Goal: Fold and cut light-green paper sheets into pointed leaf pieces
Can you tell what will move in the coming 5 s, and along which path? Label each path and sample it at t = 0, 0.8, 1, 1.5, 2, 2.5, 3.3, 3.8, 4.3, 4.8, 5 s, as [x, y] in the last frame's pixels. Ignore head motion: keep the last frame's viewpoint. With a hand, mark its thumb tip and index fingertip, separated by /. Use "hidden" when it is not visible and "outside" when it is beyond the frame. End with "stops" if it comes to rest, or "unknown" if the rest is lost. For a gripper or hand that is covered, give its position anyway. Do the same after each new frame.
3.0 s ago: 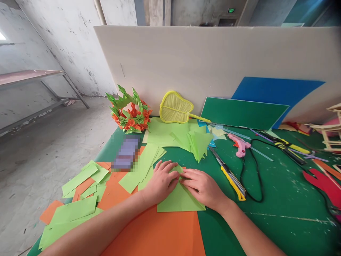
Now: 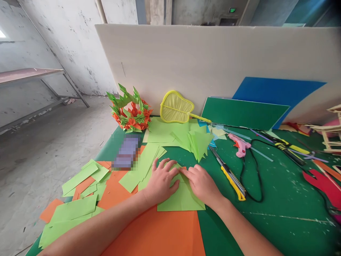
left hand: [178, 180]/[180, 174] [178, 180]/[180, 175] [178, 179]/[176, 170] [165, 171]/[168, 156] [167, 171]/[172, 171] [177, 180]/[180, 181] [177, 182]/[181, 182] [177, 183]/[179, 185] [178, 183]/[178, 186] stops
right hand: [190, 175]/[179, 169] [187, 174]/[177, 163] [187, 174]/[178, 163] [187, 173]/[180, 171] [185, 175]/[178, 172] [184, 175]/[178, 174] [182, 178]/[179, 179] [182, 178]/[179, 180] [183, 178]/[180, 179] [185, 175]/[174, 167] [185, 175]/[174, 166]

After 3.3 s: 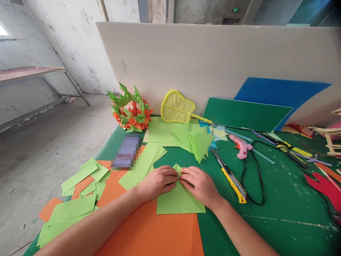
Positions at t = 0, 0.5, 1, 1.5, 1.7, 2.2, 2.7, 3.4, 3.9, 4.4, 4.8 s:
left hand: [177, 183]/[181, 183] [177, 184]/[179, 186] [178, 185]/[178, 187] [177, 185]/[177, 187] [177, 185]/[177, 188] [177, 185]/[177, 188] [177, 186]/[178, 188] [173, 187]/[177, 185] [167, 201]/[177, 185] [169, 201]/[165, 188] [167, 183]/[169, 182]
right hand: [182, 179]/[179, 180] [182, 179]/[179, 181] [183, 179]/[179, 180] [185, 176]/[174, 168] [185, 176]/[174, 167] [186, 176]/[176, 165] [185, 176]/[173, 169] [186, 177]/[175, 166] stops

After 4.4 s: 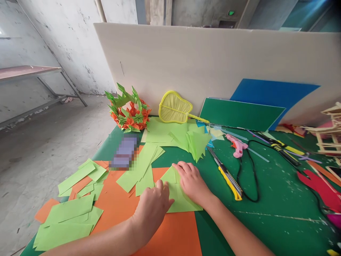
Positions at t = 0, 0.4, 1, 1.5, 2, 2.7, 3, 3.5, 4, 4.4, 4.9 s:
left hand: [167, 200]/[163, 188] [165, 182]/[167, 181] [165, 184]/[171, 180] [164, 180]/[174, 176] [164, 182]/[174, 176] [166, 179]/[177, 172] [166, 178]/[178, 173] [163, 181]/[177, 172] [165, 180]/[178, 169] stops
right hand: [184, 176]/[173, 165] [184, 177]/[173, 166] [181, 175]/[174, 168] [183, 174]/[181, 166] [189, 168]/[187, 165] [189, 169]/[185, 168] [187, 171]/[181, 172] [187, 174]/[181, 175] stops

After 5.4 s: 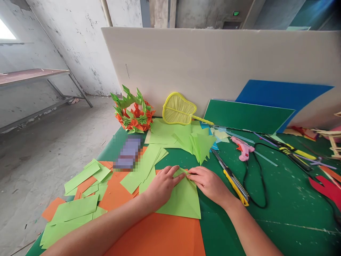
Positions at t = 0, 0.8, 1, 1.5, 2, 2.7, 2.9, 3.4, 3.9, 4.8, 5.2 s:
right hand: [194, 178]/[186, 178] [194, 177]/[185, 178] [193, 178]/[186, 179] [191, 178]/[189, 184] [190, 174]/[181, 169] [190, 175]/[178, 168] [193, 174]/[183, 173] [202, 175]/[197, 180] [189, 175]/[186, 171] [183, 181]/[181, 179] [184, 182]/[180, 184]

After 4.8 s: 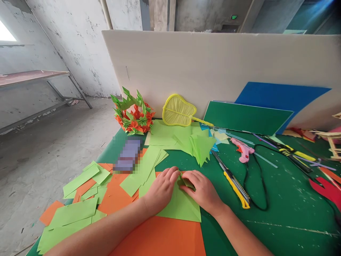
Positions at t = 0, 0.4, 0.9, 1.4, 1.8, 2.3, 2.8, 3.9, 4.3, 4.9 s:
left hand: [171, 182]/[181, 176] [168, 185]/[181, 177] [169, 184]/[180, 177] [171, 180]/[179, 170] [170, 180]/[180, 171] [179, 186]/[179, 168] [176, 183]/[178, 169] [168, 172]/[171, 172] [168, 174]/[172, 178] [164, 174]/[171, 179]

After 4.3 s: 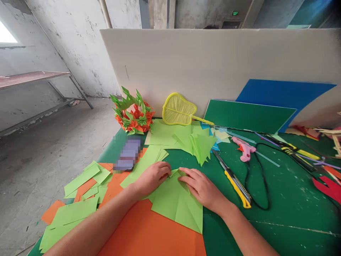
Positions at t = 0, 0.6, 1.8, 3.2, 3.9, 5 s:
left hand: [168, 174]/[172, 177] [165, 173]/[171, 179] [165, 177]/[170, 181] [164, 178]/[164, 182] [169, 175]/[169, 176] [172, 183]/[185, 172]
right hand: [188, 183]/[179, 180] [189, 183]/[178, 180] [188, 183]/[178, 180] [189, 183]/[179, 180] [189, 182]/[184, 169] [189, 181]/[185, 171]

